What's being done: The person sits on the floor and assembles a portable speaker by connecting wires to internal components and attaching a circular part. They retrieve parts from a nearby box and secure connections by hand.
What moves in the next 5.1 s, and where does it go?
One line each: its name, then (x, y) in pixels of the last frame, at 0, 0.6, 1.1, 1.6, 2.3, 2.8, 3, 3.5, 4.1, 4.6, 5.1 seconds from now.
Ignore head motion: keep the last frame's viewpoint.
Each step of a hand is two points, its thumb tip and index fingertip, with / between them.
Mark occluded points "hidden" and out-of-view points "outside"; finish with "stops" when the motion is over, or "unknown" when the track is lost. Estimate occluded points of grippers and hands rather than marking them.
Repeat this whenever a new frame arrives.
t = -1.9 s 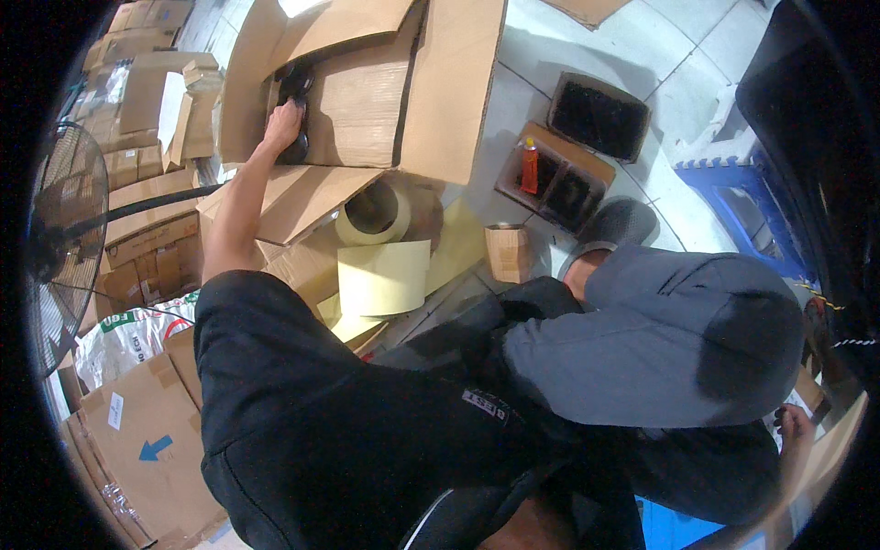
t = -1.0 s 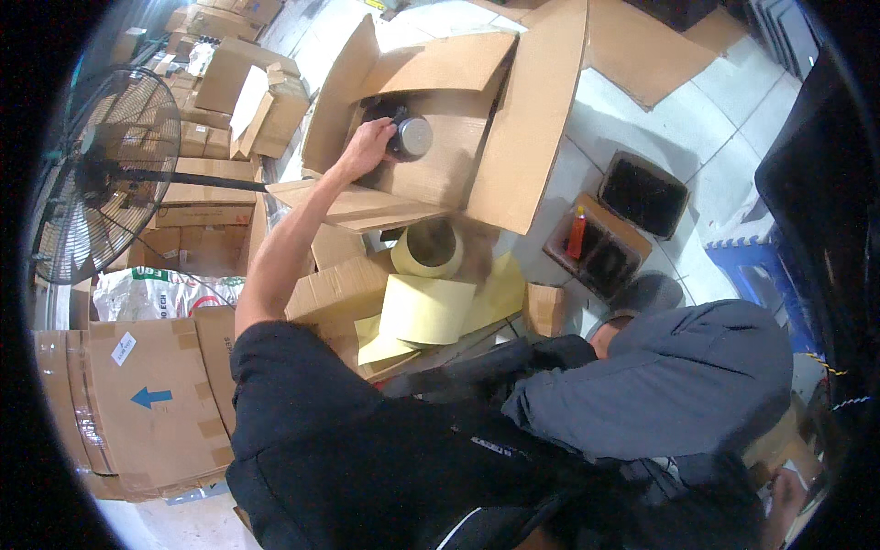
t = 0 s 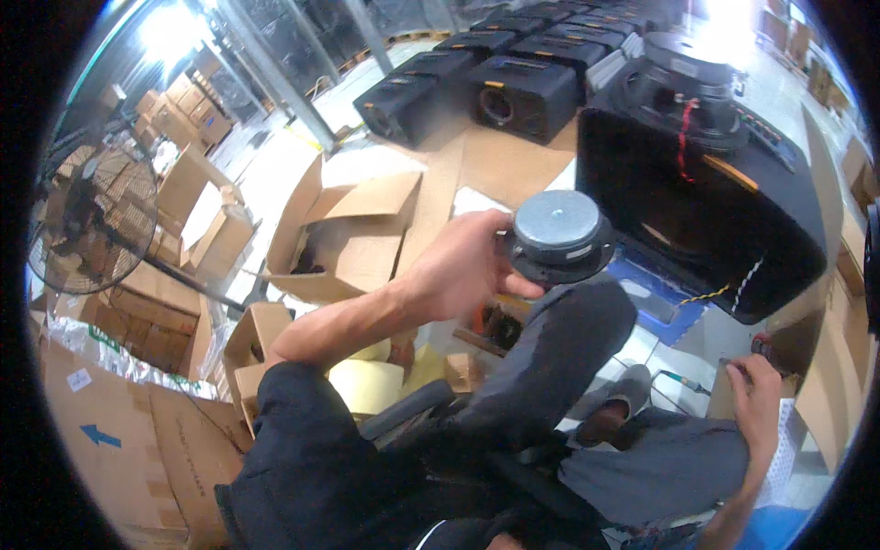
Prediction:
small round speaker driver with silver magnet: (558, 235) (624, 293) (631, 317) (637, 325) (642, 308) (659, 295) (665, 301) (668, 298) (671, 301) (671, 295) (681, 294)
left hand: (506, 221)/(537, 235) (600, 252)/(624, 269) (609, 274)/(626, 287) (624, 283)/(641, 296) (622, 273)/(636, 292) (631, 292)/(646, 301) (639, 299)/(649, 308) (642, 298)/(651, 308) (646, 302)/(656, 312) (648, 297)/(659, 305) (655, 299)/(665, 296)
right hand: (732, 373)/(737, 367) (707, 328)/(715, 314) (685, 325)/(690, 314) (686, 331)/(693, 320) (715, 308)/(715, 296) (669, 348)/(675, 331) (669, 345)/(677, 329) (669, 346)/(676, 333) (672, 349)/(680, 334) (673, 343)/(679, 329) (677, 340)/(687, 334)

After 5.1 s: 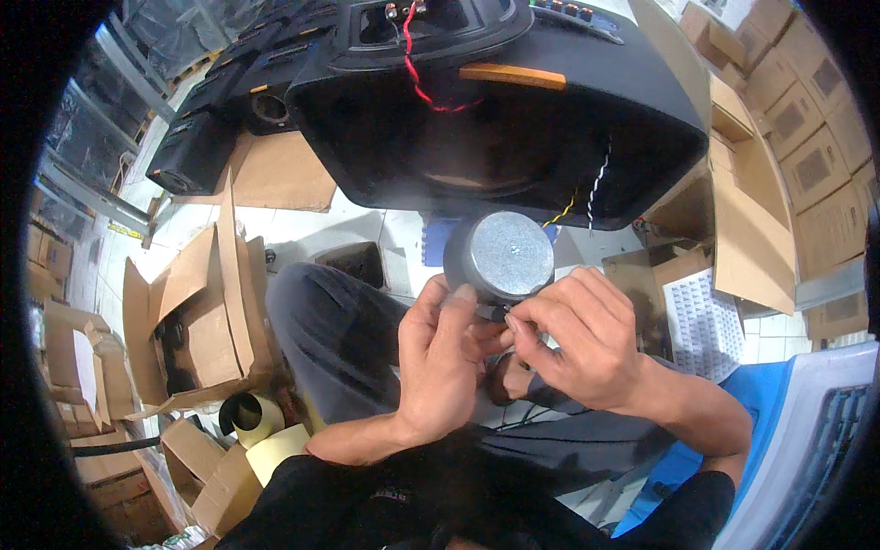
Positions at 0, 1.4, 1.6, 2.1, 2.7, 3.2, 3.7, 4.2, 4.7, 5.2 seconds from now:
small round speaker driver with silver magnet: (502, 260) (645, 59) (642, 63) stops
white speaker wire: (597, 184) (597, 184) (597, 184) (585, 187) (632, 154) (659, 193) (656, 195) (649, 204) (644, 196) (637, 211)
black speaker wire: (597, 184) (597, 184) (597, 184) (585, 187) (629, 148) (663, 193) (656, 189) (654, 196) (649, 158) (642, 187)
left hand: (463, 288)/(480, 273) (626, 48)/(648, 49) (625, 51)/(647, 50) (630, 52)/(639, 80) (648, 231)/(670, 211) (642, 196)/(641, 188) (632, 195)/(645, 170) (623, 190)/(635, 171) (621, 189)/(628, 170) (621, 196)/(630, 179)
right hand: (518, 324)/(527, 316) (716, 195)/(704, 185) (661, 207)/(656, 199) (587, 238)/(587, 240) (663, 225)/(654, 231) (675, 203)/(663, 202) (667, 218)/(674, 219) (671, 226)/(675, 222) (669, 236)/(670, 231) (650, 247)/(655, 246)

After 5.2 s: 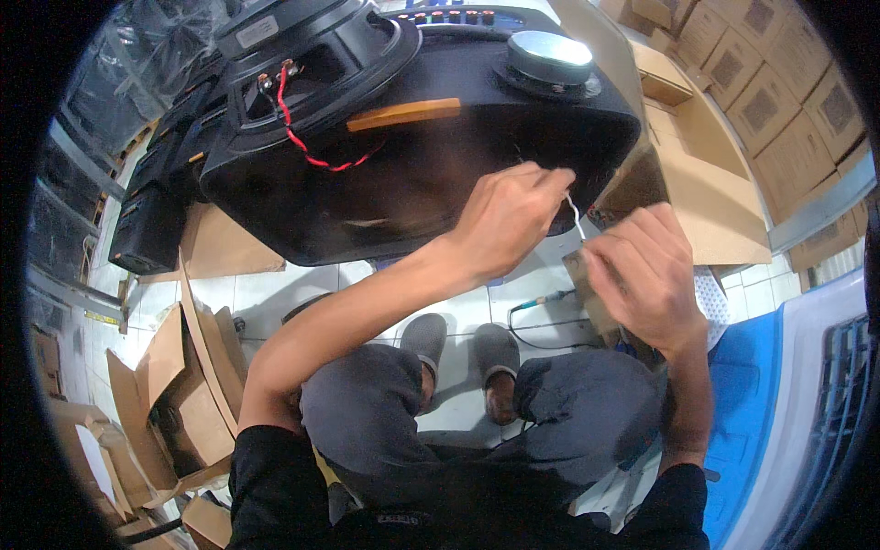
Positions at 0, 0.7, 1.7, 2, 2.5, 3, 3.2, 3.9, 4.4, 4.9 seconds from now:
white speaker wire: (575, 214) (587, 187) (575, 191) (598, 187) (606, 173) (561, 179) (566, 128) (559, 86) (567, 99) (557, 100)
black speaker wire: (577, 186) (589, 169) (589, 150) (564, 180) (547, 171) hidden hidden hidden hidden hidden
left hand: (557, 201)/(563, 180) (557, 188)/(562, 171) (551, 187)/(558, 151) (550, 192)/(549, 178) (519, 225)/(528, 213) (566, 189)/(568, 158) (554, 147)/(546, 132) (554, 121)/(541, 114) (553, 124)/(551, 107) (549, 137)/(545, 115)
right hand: (596, 250)/(601, 248) (631, 201)/(634, 200) (619, 219)/(624, 217) (638, 206)/(641, 203) (668, 191)/(664, 190) (601, 196)/(607, 192) (596, 121)/(594, 118) (581, 85)/(590, 83) (589, 101)/(596, 97) (588, 113)/(591, 107)

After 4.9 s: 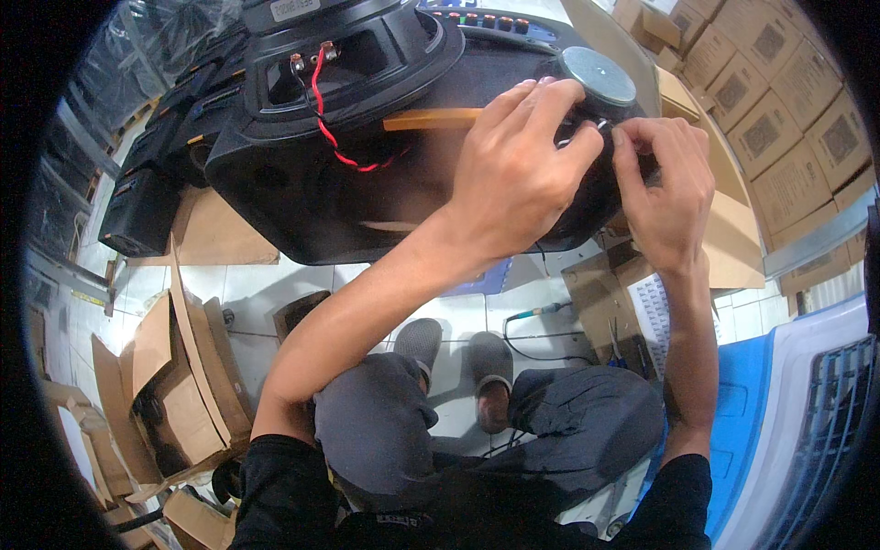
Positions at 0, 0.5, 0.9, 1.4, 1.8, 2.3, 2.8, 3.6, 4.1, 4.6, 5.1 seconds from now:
left hand: (582, 157)/(581, 135) (584, 150)/(584, 138) (587, 148)/(590, 135) (589, 150)/(592, 134) (590, 151)/(592, 137) (590, 150)/(593, 136) (590, 148)/(593, 138) stops
right hand: (620, 137)/(625, 132) (621, 148)/(623, 126) (619, 119)/(624, 105) (614, 110)/(628, 113) (619, 111)/(629, 121) (627, 110)/(637, 129) (636, 109)/(638, 127) (642, 128)/(627, 110) (620, 128)/(629, 124) (622, 117)/(637, 135) (644, 130)/(632, 106)

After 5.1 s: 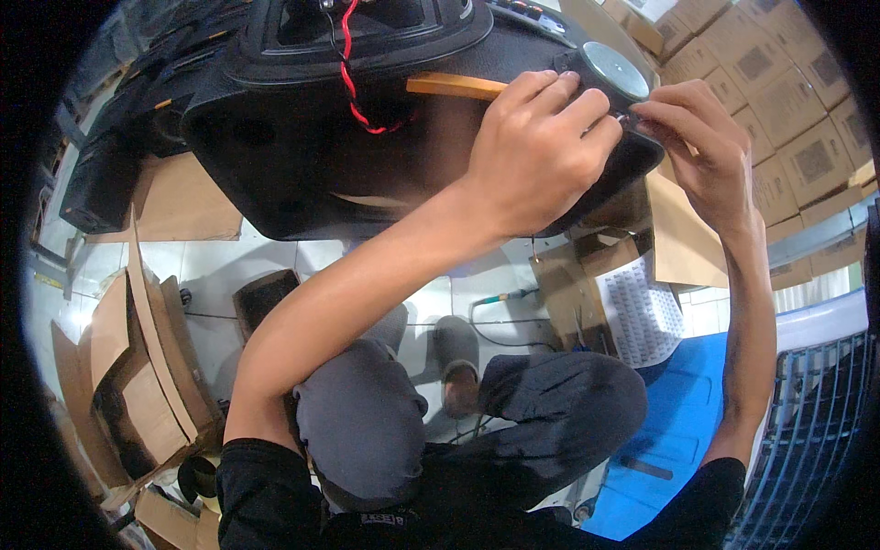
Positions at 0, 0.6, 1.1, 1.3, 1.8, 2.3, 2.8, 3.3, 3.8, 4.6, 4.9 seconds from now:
white speaker wire: (620, 118) (620, 119) (621, 120) (620, 118) (618, 125) (618, 120) (608, 121) (598, 123) stops
black speaker wire: hidden hidden hidden hidden hidden hidden (593, 202) (593, 202) (593, 202) (577, 196) (575, 194)
left hand: (602, 134)/(599, 127) (602, 139)/(602, 130) (596, 138)/(598, 129) (598, 137)/(601, 128) (594, 144)/(596, 136) (593, 147)/(591, 132) (655, 88)/(585, 31) (602, 94)/(590, 36) (574, 89)/(618, 68) (621, 113)/(571, 59) (614, 110)/(588, 51)
right hand: (650, 129)/(643, 105) (634, 120)/(638, 114) (644, 122)/(637, 115) (635, 122)/(631, 114) (621, 121)/(630, 123) (643, 124)/(646, 120) (658, 276)/(659, 266) (545, 397)/(555, 376) (546, 397)/(558, 378) (533, 265)/(559, 216) (570, 235)/(578, 226)

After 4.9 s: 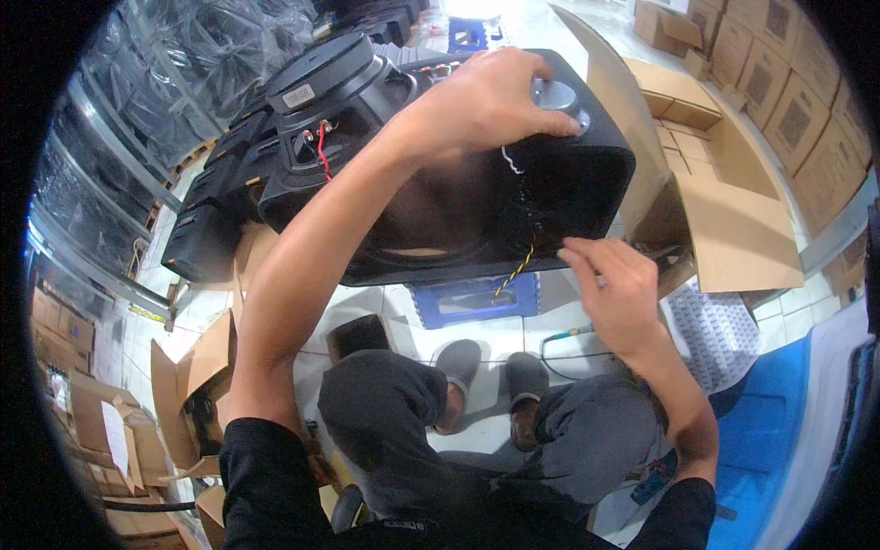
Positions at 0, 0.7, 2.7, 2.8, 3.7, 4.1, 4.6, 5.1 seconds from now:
black speaker wire: (536, 220) (585, 197) hidden hidden (572, 213) (584, 213) (610, 124) (609, 117)
left hand: (570, 130)/(544, 83) (572, 137)/(562, 85) (572, 138)/(564, 89) stops
right hand: (565, 258)/(572, 249) (623, 214)/(629, 209) (528, 172)/(533, 166) (526, 171)/(533, 168) (658, 185)/(651, 179) (635, 248)/(633, 230) (623, 103)/(620, 95) (606, 107)/(597, 103)

